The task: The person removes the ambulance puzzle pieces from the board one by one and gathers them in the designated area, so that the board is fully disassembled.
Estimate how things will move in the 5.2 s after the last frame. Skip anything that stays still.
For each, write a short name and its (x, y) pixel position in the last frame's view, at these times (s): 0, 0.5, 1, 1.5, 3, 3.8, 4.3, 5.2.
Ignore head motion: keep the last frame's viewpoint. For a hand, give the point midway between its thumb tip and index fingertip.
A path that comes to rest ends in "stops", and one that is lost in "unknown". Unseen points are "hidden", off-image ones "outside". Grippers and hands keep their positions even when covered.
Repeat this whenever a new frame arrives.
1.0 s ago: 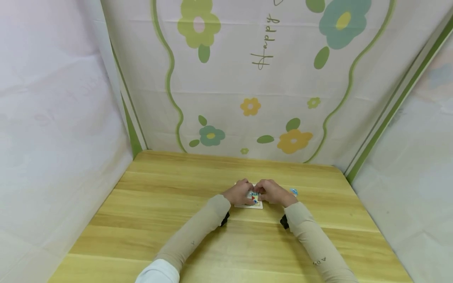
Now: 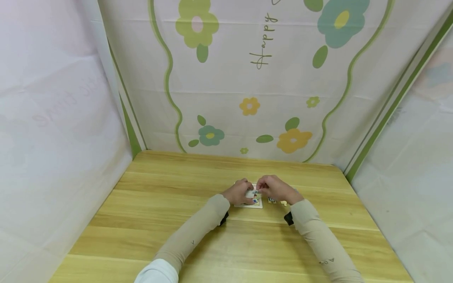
ambulance window puzzle piece: (256, 193) (279, 196) (297, 198) (297, 201) hidden (296, 201) stops
left hand: (255, 198) (255, 198) (255, 197) (255, 198) (240, 198) stops
right hand: (259, 193) (281, 193) (300, 197) (300, 199) (257, 198) (243, 200) (243, 200) (244, 196)

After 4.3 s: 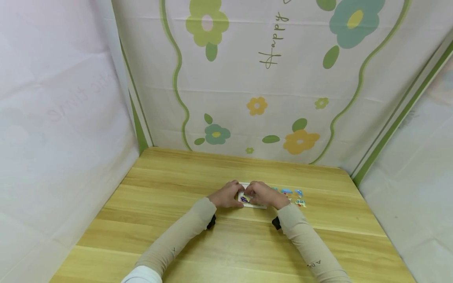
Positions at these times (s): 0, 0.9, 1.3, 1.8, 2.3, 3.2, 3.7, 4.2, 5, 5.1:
puzzle piece with dark purple patch: (244, 200) (247, 197) (265, 200) (282, 210) stops
right hand: (247, 200) (248, 195) (267, 198) (284, 207) (282, 209) (281, 206) (269, 200) (254, 202) stops

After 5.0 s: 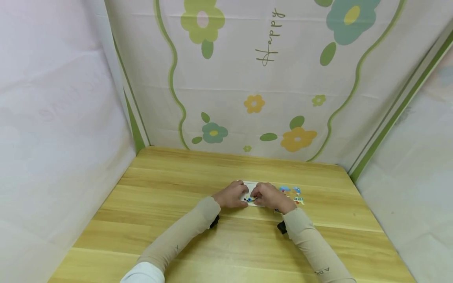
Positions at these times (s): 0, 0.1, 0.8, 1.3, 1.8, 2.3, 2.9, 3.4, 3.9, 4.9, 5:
puzzle piece with blue wheel: (250, 200) (250, 200) (250, 199) (250, 198) (268, 195) (287, 198) (290, 210) stops
right hand: (252, 202) (252, 202) (253, 200) (253, 198) (273, 195) (293, 200) (294, 210) (294, 210) (292, 206) (257, 198) (258, 198)

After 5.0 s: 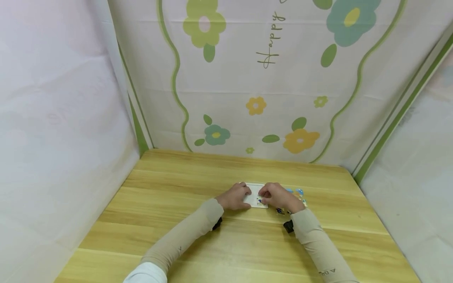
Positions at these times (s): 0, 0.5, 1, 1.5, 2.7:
pale blue and yellow corner puzzle piece: (260, 201) (260, 201) (262, 200) (283, 200) (306, 212)
right hand: (260, 200) (261, 200) (264, 198) (286, 198) (308, 209)

